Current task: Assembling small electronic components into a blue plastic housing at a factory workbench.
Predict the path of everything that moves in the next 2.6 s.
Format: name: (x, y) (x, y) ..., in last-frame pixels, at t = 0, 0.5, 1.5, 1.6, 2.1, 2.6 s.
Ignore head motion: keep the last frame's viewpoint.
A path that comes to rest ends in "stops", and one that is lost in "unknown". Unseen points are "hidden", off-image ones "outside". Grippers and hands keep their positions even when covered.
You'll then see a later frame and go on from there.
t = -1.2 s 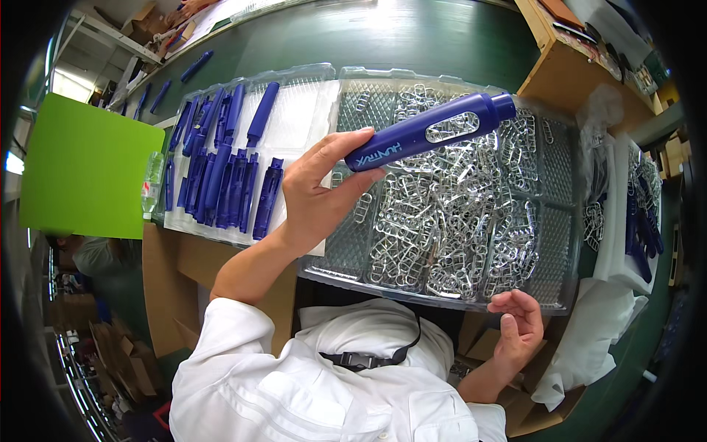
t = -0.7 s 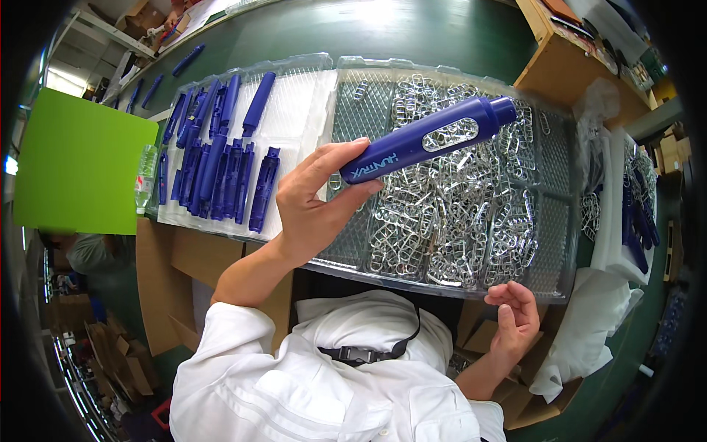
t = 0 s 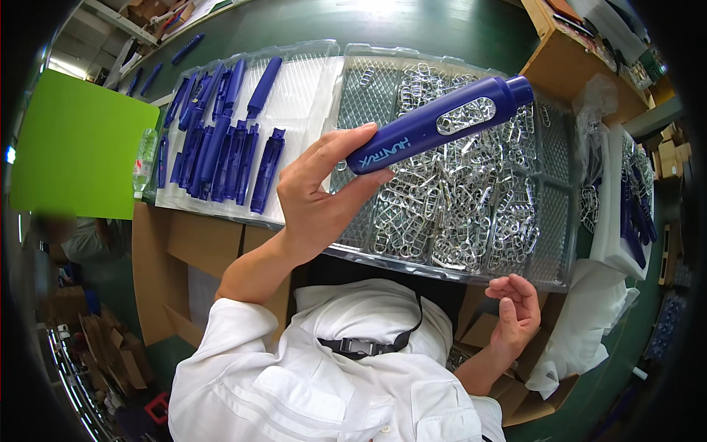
blue plastic housing with silver-rimmed window: (451, 157) (460, 188) (460, 270) (460, 268) (458, 263) (442, 266)

